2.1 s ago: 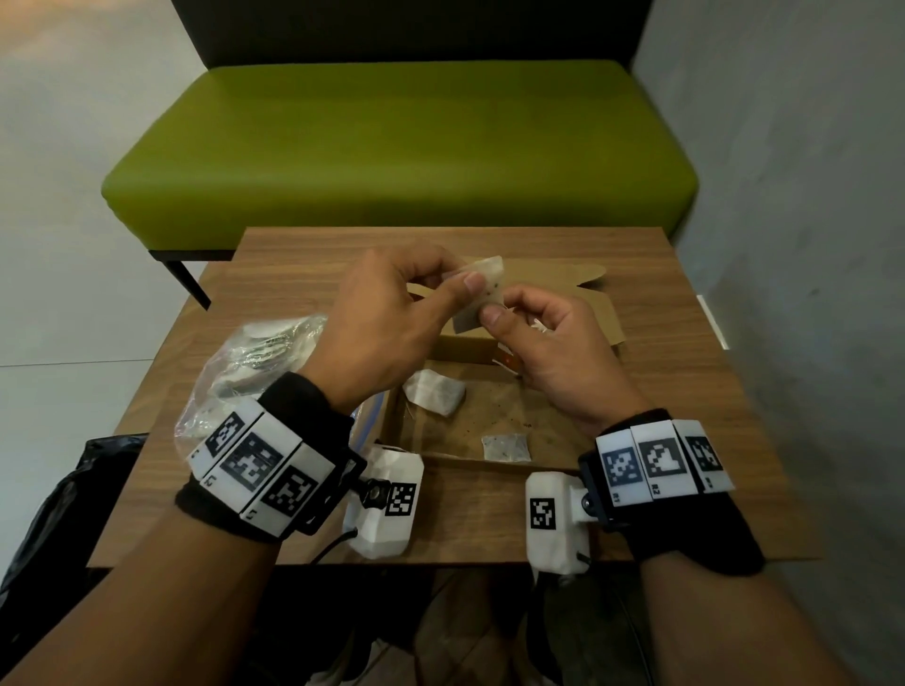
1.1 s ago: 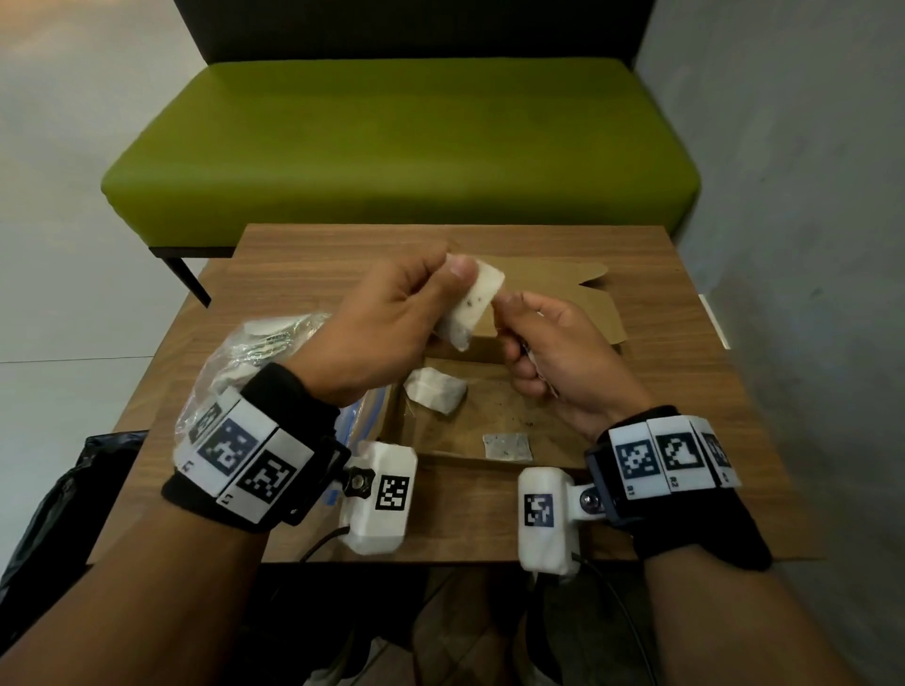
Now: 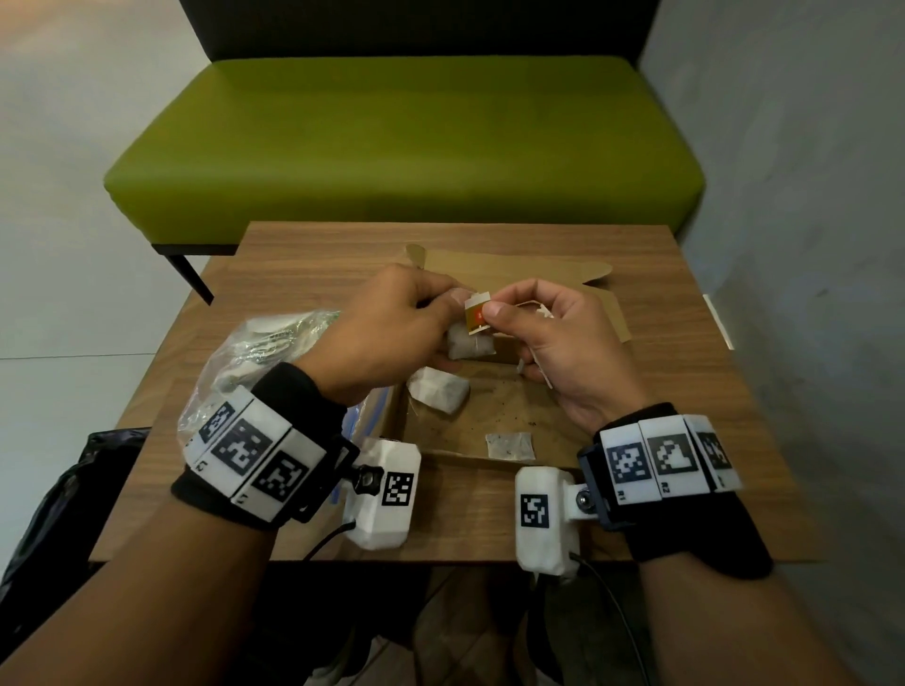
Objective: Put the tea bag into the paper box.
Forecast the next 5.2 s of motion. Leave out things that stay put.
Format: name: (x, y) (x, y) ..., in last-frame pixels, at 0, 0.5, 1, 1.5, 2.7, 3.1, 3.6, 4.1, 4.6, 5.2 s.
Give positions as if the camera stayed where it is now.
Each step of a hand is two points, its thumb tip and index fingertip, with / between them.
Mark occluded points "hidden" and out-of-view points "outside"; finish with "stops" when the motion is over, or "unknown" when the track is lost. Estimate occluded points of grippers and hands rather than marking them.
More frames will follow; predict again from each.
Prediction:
tea bag with orange tag: (471, 337) (468, 331) (450, 328) (480, 337) (466, 338) (475, 348) (472, 332) (470, 324) (493, 331) (441, 352)
left hand: (468, 291)/(487, 316) (481, 310)/(489, 294) (468, 312)/(445, 298) (472, 316)/(470, 320) (462, 301)/(445, 311) (463, 305)/(458, 317) (461, 310)/(459, 296) (466, 315)/(464, 277) (475, 397)/(465, 396) (400, 345)/(411, 334)
right hand: (489, 308)/(495, 305) (474, 308)/(494, 305) (472, 322)/(475, 330) (502, 297)/(505, 299) (477, 324)/(493, 327) (480, 325)/(499, 332) (494, 315)/(485, 310) (471, 324)/(470, 315) (494, 327)/(499, 335) (451, 349)/(457, 354)

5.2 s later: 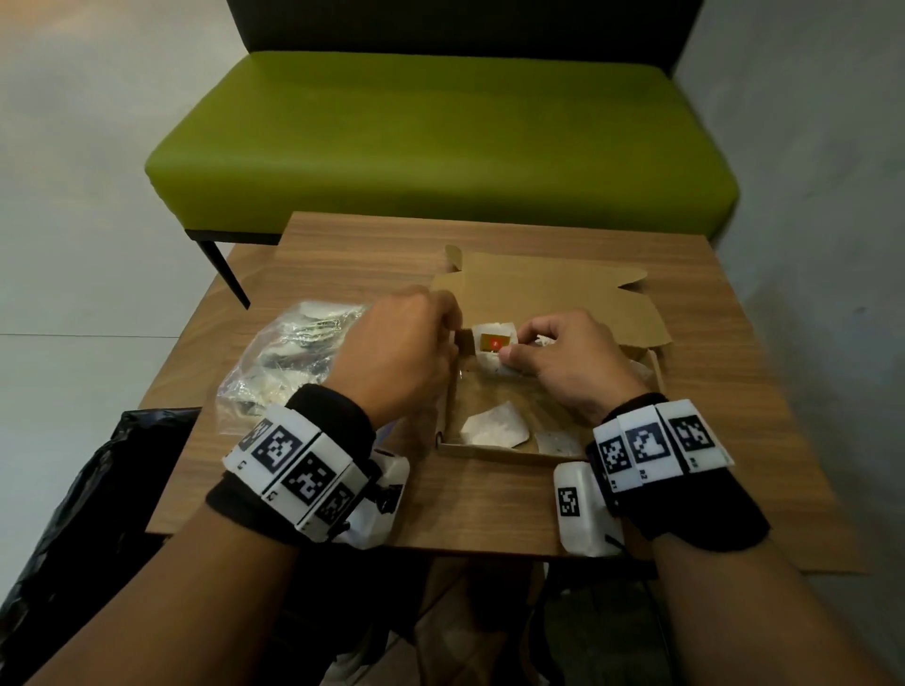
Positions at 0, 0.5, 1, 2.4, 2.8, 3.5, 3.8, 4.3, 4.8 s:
tea bag with orange tag: (493, 348) (482, 357) (475, 360) (479, 353) stops
rounded white tea bag: (495, 426) (495, 426) (495, 426) (497, 428) (525, 334) (546, 313) (544, 335) (563, 345) (624, 367)
speckled tea bag with orange tag: hidden (613, 364) (613, 364) (613, 364) (613, 364) (613, 364) (605, 363) (642, 296) (796, 268)
speckled tea bag with orange tag: hidden hidden hidden (625, 370) (625, 370) (625, 370) (633, 360) (647, 338) (781, 313)
left hand: (451, 339)/(462, 329) (452, 351)/(454, 348) (452, 350)/(455, 350) (457, 355)/(450, 353) (477, 309)/(515, 285) (542, 299)/(531, 314) (540, 313)/(529, 327) (563, 315)/(553, 325) (622, 339)/(615, 338)
right hand: (499, 345)/(505, 351) (484, 368)/(503, 370) (486, 366)/(495, 368) (506, 428)/(511, 416) (542, 328)/(552, 331) (621, 338)/(625, 306) (609, 357)/(604, 339) (645, 300)/(638, 303) (740, 280)/(750, 291)

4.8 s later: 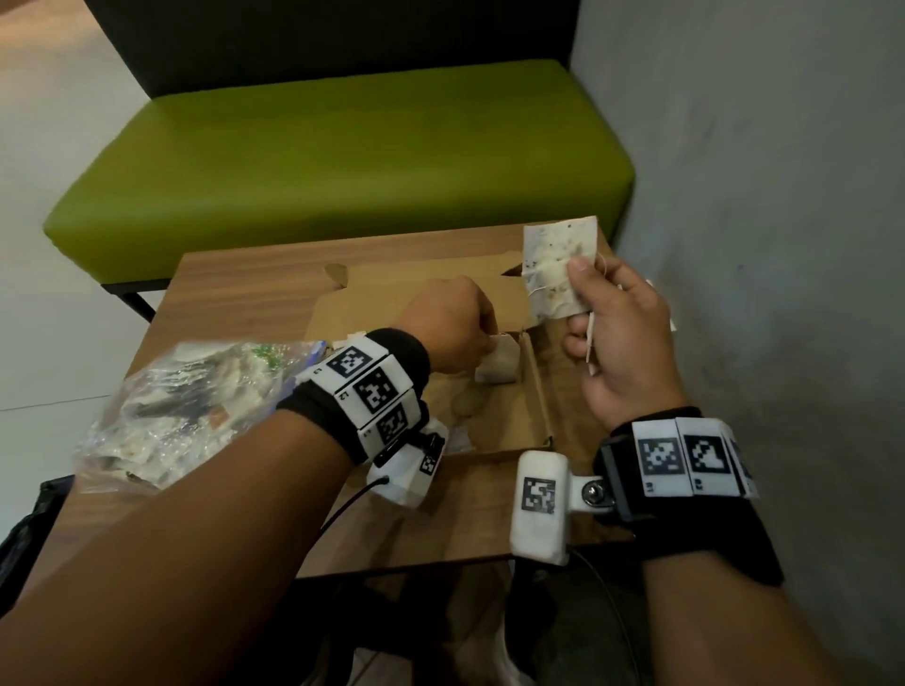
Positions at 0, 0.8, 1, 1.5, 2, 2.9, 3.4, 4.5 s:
speckled tea bag with orange tag: (560, 249) (478, 288) (424, 291) (341, 261) (318, 285) (356, 279) (368, 331) (326, 314)
speckled tea bag with orange tag: (553, 294) (489, 337) (485, 334) (419, 424) stops
left hand: (494, 333)/(490, 333) (485, 286)/(497, 276) (440, 282)/(442, 289) (338, 237)/(356, 248) (349, 264)/(346, 273) (346, 257)/(360, 276) (383, 305)/(380, 316) (357, 291)/(362, 293)
right hand: (570, 262)/(575, 271) (497, 299)/(494, 300) (503, 289)/(496, 290) (465, 289)/(479, 315) (463, 287)/(457, 303) (396, 323)/(398, 317) (407, 287)/(410, 282) (358, 307)/(367, 296)

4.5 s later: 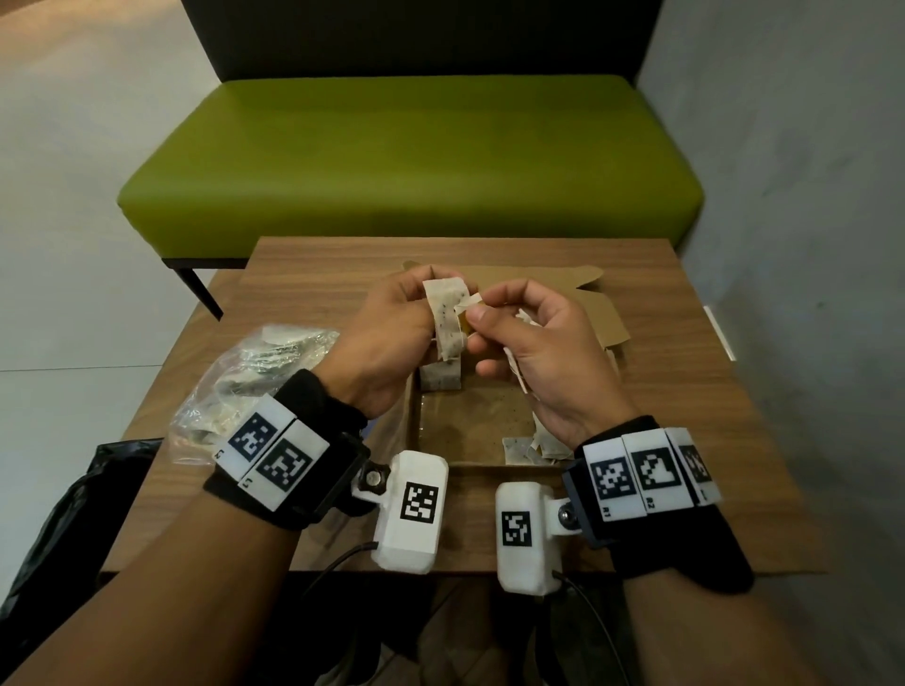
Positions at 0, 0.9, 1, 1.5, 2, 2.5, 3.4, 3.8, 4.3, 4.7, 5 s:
speckled tea bag with orange tag: (447, 315) (455, 301) (461, 306) (464, 306) (459, 335) (425, 380) (437, 374) (449, 362) stops
speckled tea bag with orange tag: (549, 441) (549, 441) (549, 441) (549, 441) (549, 441) (549, 441) (549, 441) (549, 441) (557, 418) (540, 342) (489, 319)
left hand: (463, 294)/(474, 297) (445, 299)/(473, 289) (452, 306)/(482, 294) (468, 299)/(493, 306) (442, 312)/(439, 306) (424, 374)/(410, 360) (430, 372)/(421, 365) (424, 365)/(419, 359) (429, 364)/(421, 357) (469, 312)/(456, 318) (493, 329)/(491, 329)
right hand: (468, 310)/(478, 300) (494, 309)/(492, 302) (492, 306)/(493, 298) (485, 302)/(496, 299) (466, 335)/(474, 342) (439, 376)/(451, 379) (457, 361)/(462, 358) (534, 377)/(536, 355) (554, 440)/(549, 378) (543, 334)/(545, 327) (499, 320)/(498, 310)

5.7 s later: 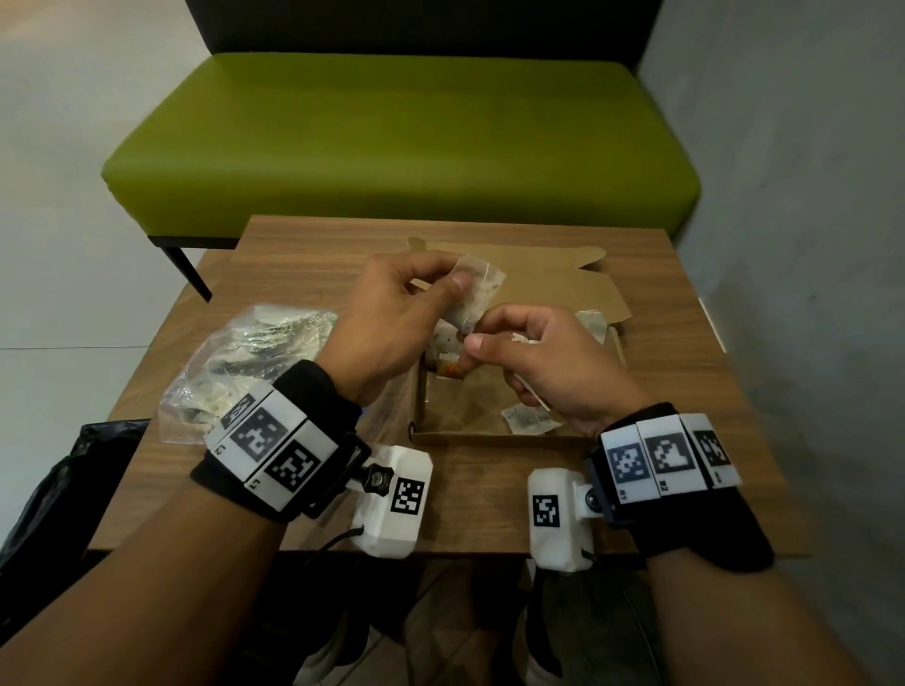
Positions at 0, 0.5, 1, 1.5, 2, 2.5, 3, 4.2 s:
speckled tea bag with orange tag: (475, 293) (482, 286) (471, 276) (461, 266) (474, 271) (462, 292) (464, 298) (435, 354)
left hand: (466, 270)/(483, 270) (475, 275)/(473, 273) (483, 268)/(482, 256) (451, 245)/(468, 264) (446, 244)/(466, 275) (456, 260)/(474, 295) (466, 268)/(472, 301) (443, 341)/(420, 324)
right hand: (469, 338)/(466, 342) (477, 316)/(469, 299) (486, 306)/(478, 296) (481, 306)/(473, 317) (476, 326)/(470, 349) (483, 301)/(481, 301) (474, 296)/(493, 294) (453, 348)/(457, 329)

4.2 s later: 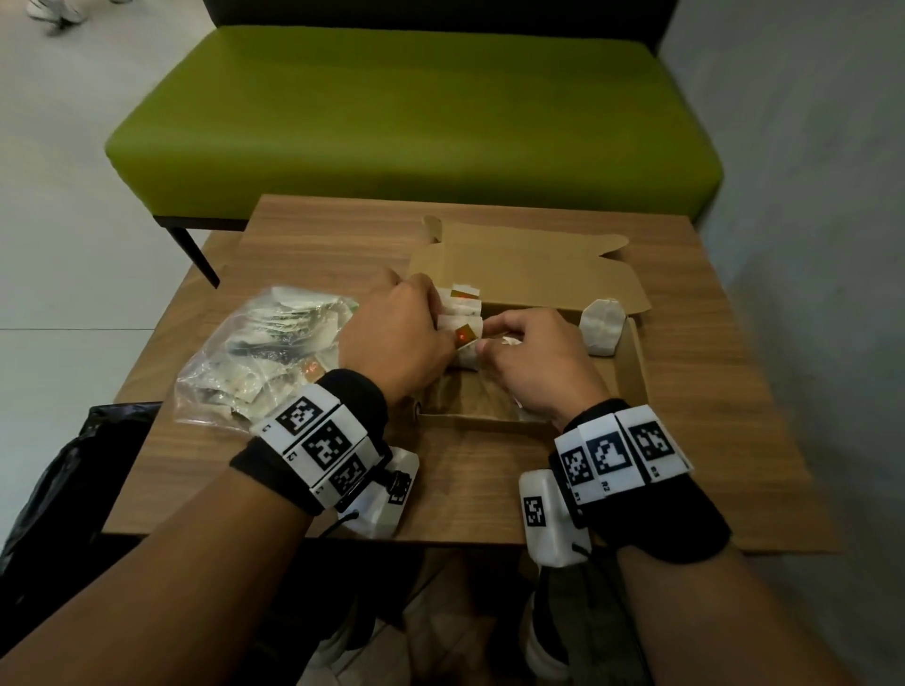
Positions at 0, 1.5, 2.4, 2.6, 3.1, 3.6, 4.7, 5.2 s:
flat speckled tea bag: hidden (537, 406) (489, 279) (484, 266) (490, 251) (480, 290) (474, 276) (469, 272)
left hand: (463, 327)/(439, 309) (449, 324)/(429, 309) (473, 258)/(475, 270) (467, 240)/(472, 257) (469, 231)/(478, 244) (477, 253)/(482, 279) (466, 242)/(467, 258) (465, 235)/(469, 260)
right hand: (474, 334)/(476, 315) (529, 400)/(539, 388) (496, 304)/(495, 303) (476, 322)/(470, 298) (464, 314)/(450, 349) (514, 283)/(515, 296) (447, 356)/(434, 340) (489, 290)/(485, 300)

